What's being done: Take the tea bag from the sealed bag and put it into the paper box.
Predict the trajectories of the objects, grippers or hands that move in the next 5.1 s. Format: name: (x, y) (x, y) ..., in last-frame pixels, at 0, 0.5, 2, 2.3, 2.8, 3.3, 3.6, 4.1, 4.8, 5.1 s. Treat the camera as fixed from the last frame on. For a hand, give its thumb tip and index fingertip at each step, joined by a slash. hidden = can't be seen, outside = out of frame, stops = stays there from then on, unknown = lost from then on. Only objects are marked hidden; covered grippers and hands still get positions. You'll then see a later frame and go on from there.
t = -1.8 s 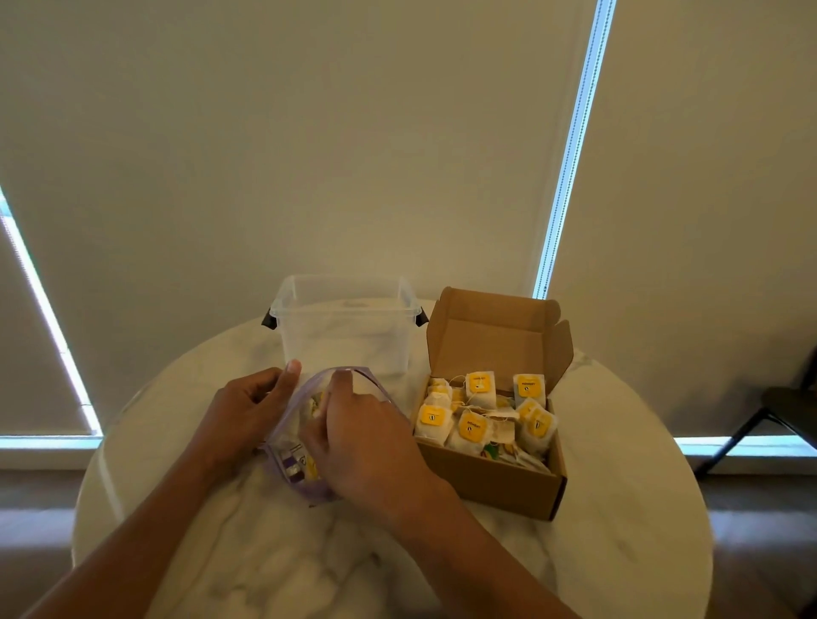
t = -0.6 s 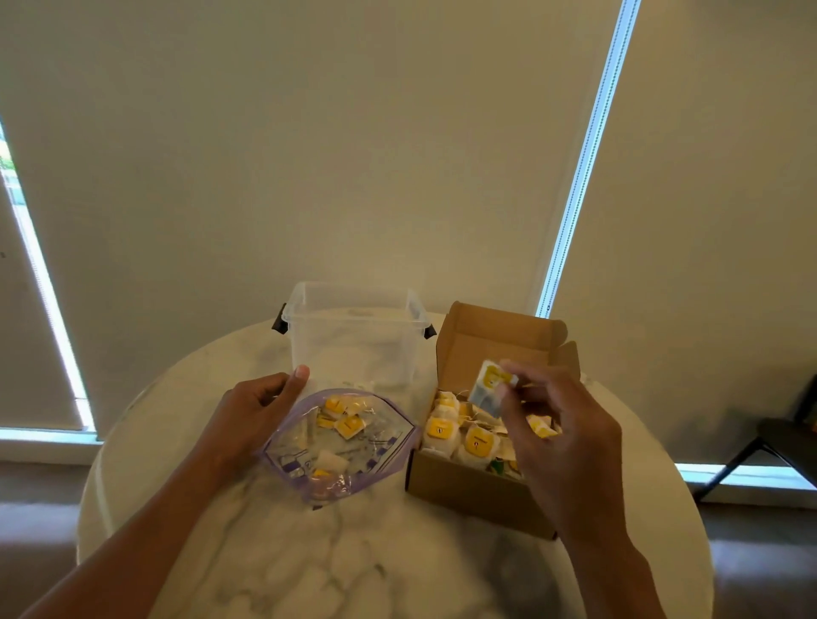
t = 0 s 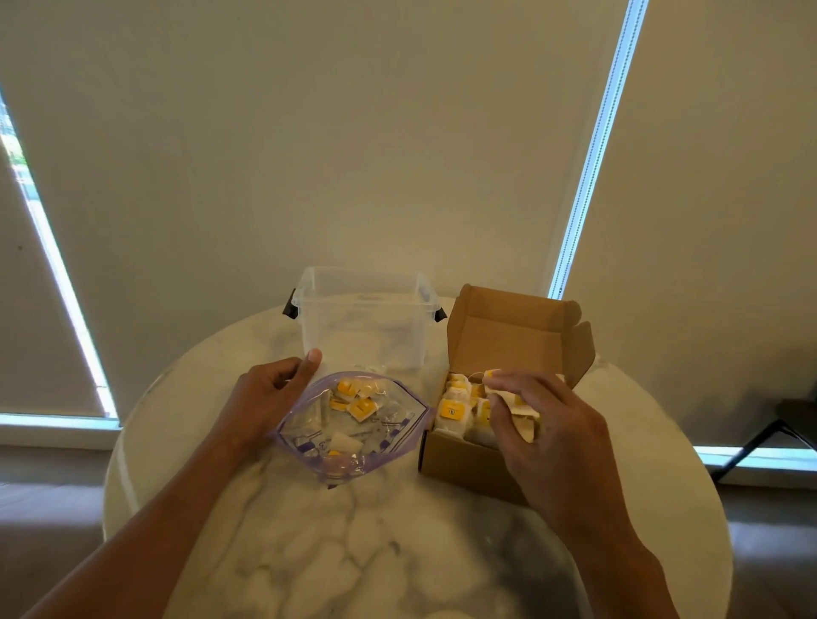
clear zip bag with purple seal: (350, 425) (322, 434) (343, 427) (343, 427) (341, 427) (340, 428) (349, 426) (354, 426) (326, 423) (320, 419)
tea bag with yellow tag marked TEA: hidden hidden (369, 384) (373, 386) (357, 398) (370, 400) (484, 368) (492, 427) stops
left hand: (318, 353)/(294, 399) (315, 355)/(286, 399) (314, 353)/(299, 400) (313, 352)/(300, 399) (314, 352)/(291, 399) (314, 354)/(300, 396) (314, 354)/(284, 397) (320, 353)/(285, 396) (303, 371)/(309, 372) (315, 371)/(310, 370)
right hand: (491, 402)/(489, 377) (331, 454)/(307, 426) (381, 385)/(376, 370) (382, 383)/(380, 375) (370, 387)/(370, 383) (384, 381)/(381, 382) (505, 354)/(501, 347) (510, 415)/(502, 406) unknown

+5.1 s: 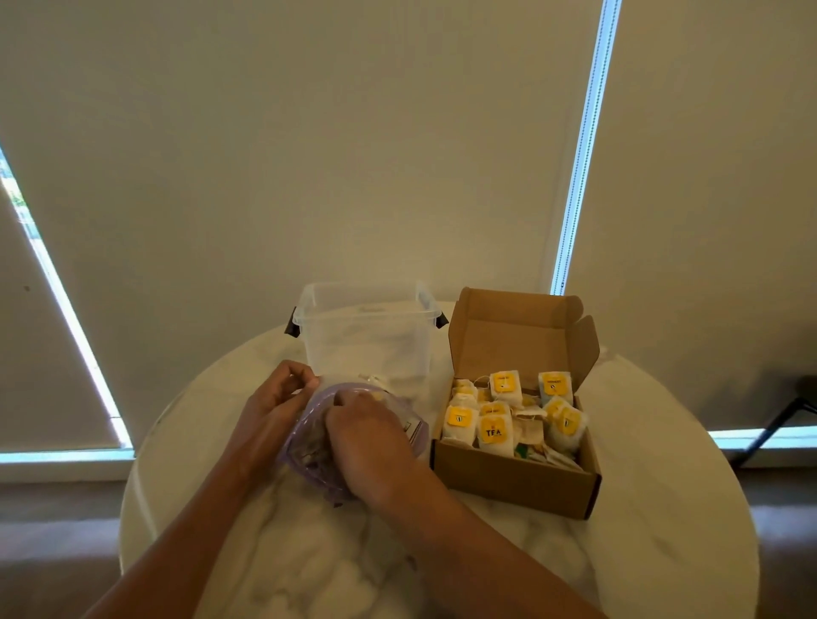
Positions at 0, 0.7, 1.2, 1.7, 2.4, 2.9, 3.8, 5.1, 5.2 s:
clear zip bag with purple seal: (329, 437) (347, 426) (346, 419) (343, 429) (349, 435) (341, 434) (351, 432) (336, 435) (340, 438)
tea bag with yellow tag: hidden hidden hidden hidden (350, 407) (351, 395) (532, 391) (552, 422) (552, 422)
left hand: (321, 388)/(316, 387) (306, 369)/(312, 382) (305, 373)/(313, 387) (308, 372)/(314, 389) (305, 372)/(313, 391) (312, 379)/(313, 393) (309, 382)/(311, 388) (307, 369)/(314, 382) (305, 364)/(315, 378)
right hand: (340, 428)/(337, 413) (361, 397)/(365, 400) (366, 438)/(358, 443) (357, 480)/(352, 459) (352, 400)/(362, 380) (352, 395)/(365, 393) (539, 379)/(539, 367) unknown

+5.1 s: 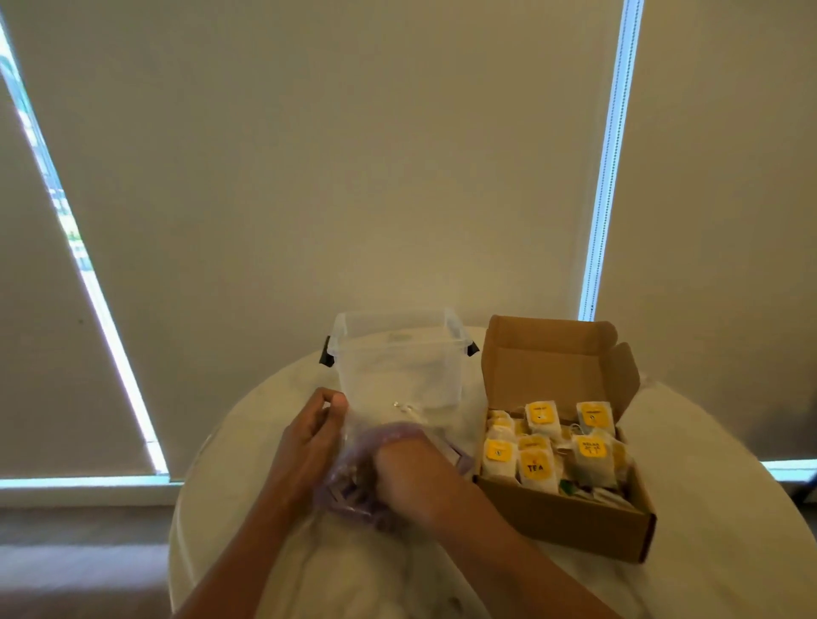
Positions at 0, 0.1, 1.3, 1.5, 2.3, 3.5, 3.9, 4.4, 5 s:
clear zip bag with purple seal: (370, 466) (374, 468) (378, 465) (388, 467) (393, 462) (391, 463) (376, 472) (377, 464) (366, 474)
tea bag with yellow tag: hidden hidden (382, 431) (398, 419) (427, 422) (583, 461) stops
left hand: (341, 399)/(347, 412) (340, 394)/(349, 407) (340, 397)/(344, 415) (338, 396)/(343, 416) (338, 397)/(344, 419) (346, 402)/(347, 420) (342, 396)/(338, 427) (345, 398)/(342, 427) (346, 400)/(341, 433)

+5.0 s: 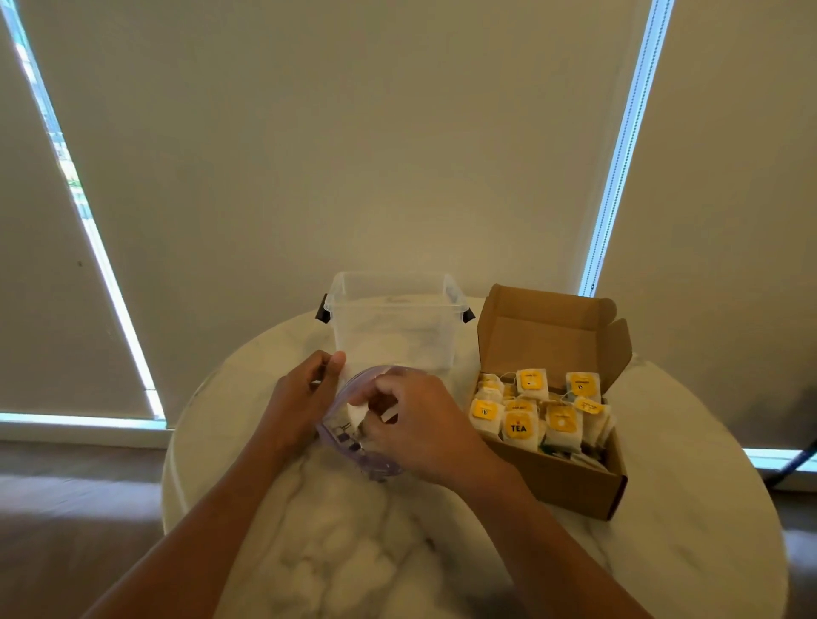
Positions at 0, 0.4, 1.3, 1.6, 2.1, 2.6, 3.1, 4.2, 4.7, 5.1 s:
clear zip bag with purple seal: (356, 425) (380, 430) (378, 422) (378, 423) (385, 424) (356, 418) (359, 405) (370, 413) (375, 419) (381, 419)
tea bag with yellow tag: (359, 415) (388, 385) (573, 395) (558, 427) stops
left hand: (340, 355)/(334, 387) (341, 354)/(336, 385) (342, 358)/(333, 390) (341, 356)/(335, 390) (340, 354)/(338, 384) (340, 354)/(343, 364) (318, 344)/(342, 352) (324, 373)/(341, 372) (320, 380)/(344, 383) (341, 375)/(349, 379)
right hand: (365, 412)/(354, 402) (392, 379)/(399, 377) (585, 397)/(590, 371) (566, 419)/(561, 395) (549, 411)/(546, 393) (360, 437)/(360, 418) (344, 408)/(337, 407) (351, 440)/(342, 435) (357, 435)/(364, 443) (357, 418)/(375, 411)

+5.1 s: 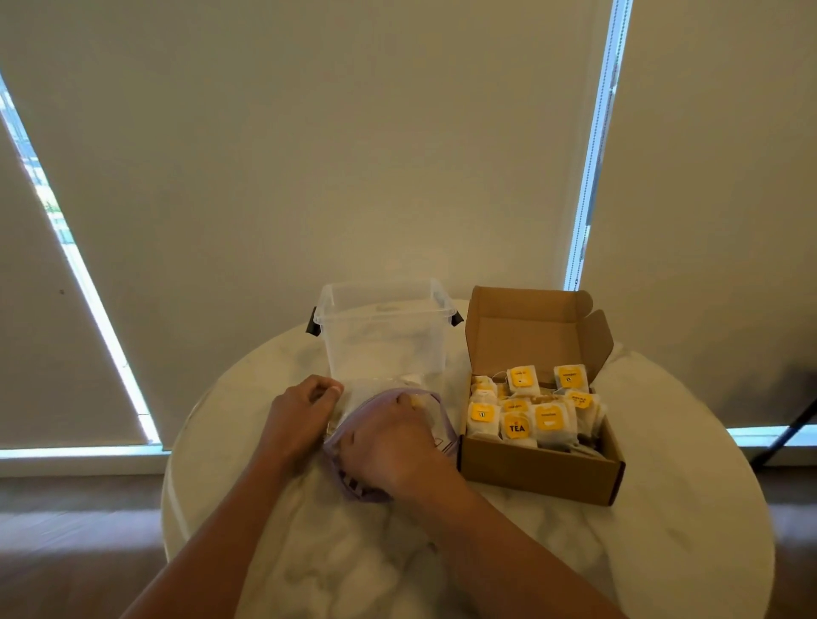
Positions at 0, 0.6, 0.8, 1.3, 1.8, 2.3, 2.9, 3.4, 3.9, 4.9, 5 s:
clear zip bag with purple seal: (377, 428) (376, 420) (368, 419) (380, 421) (370, 434) (357, 447) (362, 448) (374, 431) stops
tea bag with yellow tag: hidden hidden hidden hidden hidden hidden hidden (436, 392) (485, 533) (577, 419) (578, 422)
left hand: (334, 387)/(343, 390) (356, 376)/(355, 372) (342, 369)/(349, 369) (332, 361)/(353, 364) (316, 349)/(357, 374) (311, 350)/(355, 382) (351, 378)/(365, 377) (349, 381)/(356, 387) (358, 391)/(357, 388) (358, 404)/(359, 392) (359, 404)/(359, 391)
right hand: (353, 428)/(371, 420) (317, 439)/(347, 435) (327, 432)/(347, 425) (328, 431)/(348, 424) (323, 475)/(338, 454) (383, 446)/(381, 447) (354, 449)/(370, 453) (452, 398)/(454, 384) (565, 421)/(566, 410) (583, 398)/(583, 389) (584, 397)/(586, 390)

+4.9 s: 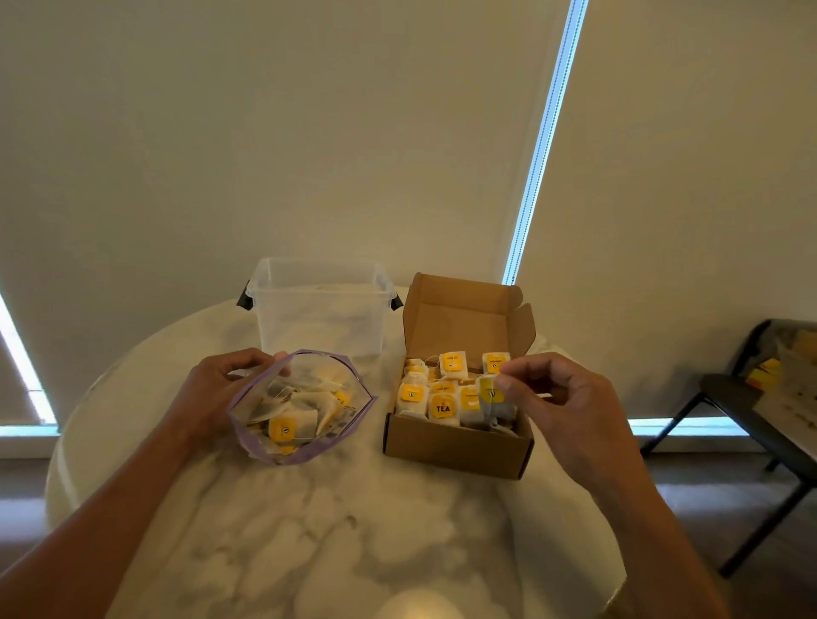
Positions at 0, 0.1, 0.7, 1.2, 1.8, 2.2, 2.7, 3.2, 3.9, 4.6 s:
tea bag with yellow tag: (495, 397) (497, 400) (488, 416) stops
tea bag with yellow tag: hidden hidden hidden hidden (325, 395) (440, 355) (465, 367) (465, 364) (474, 406) (465, 411)
tea bag with yellow tag: hidden hidden hidden hidden (296, 413) (403, 382) (455, 403) (437, 402) (437, 402) (441, 383)
left hand: (288, 379)/(290, 368) (289, 380)/(290, 368) (289, 357)/(289, 369) (286, 350)/(287, 370) (287, 355)/(288, 370) (286, 367)/(289, 374) (290, 363)/(291, 374) (292, 363)/(291, 374) (286, 364)/(291, 373) (284, 369)/(292, 374)
right hand: (503, 379)/(504, 371) (505, 379)/(508, 373) (446, 389)/(446, 369) (282, 437)/(269, 393) (319, 389)/(318, 377) (445, 342)/(447, 334) (468, 351)/(470, 347) (468, 346)/(468, 344) (462, 396)/(465, 383) (443, 377)/(431, 364)

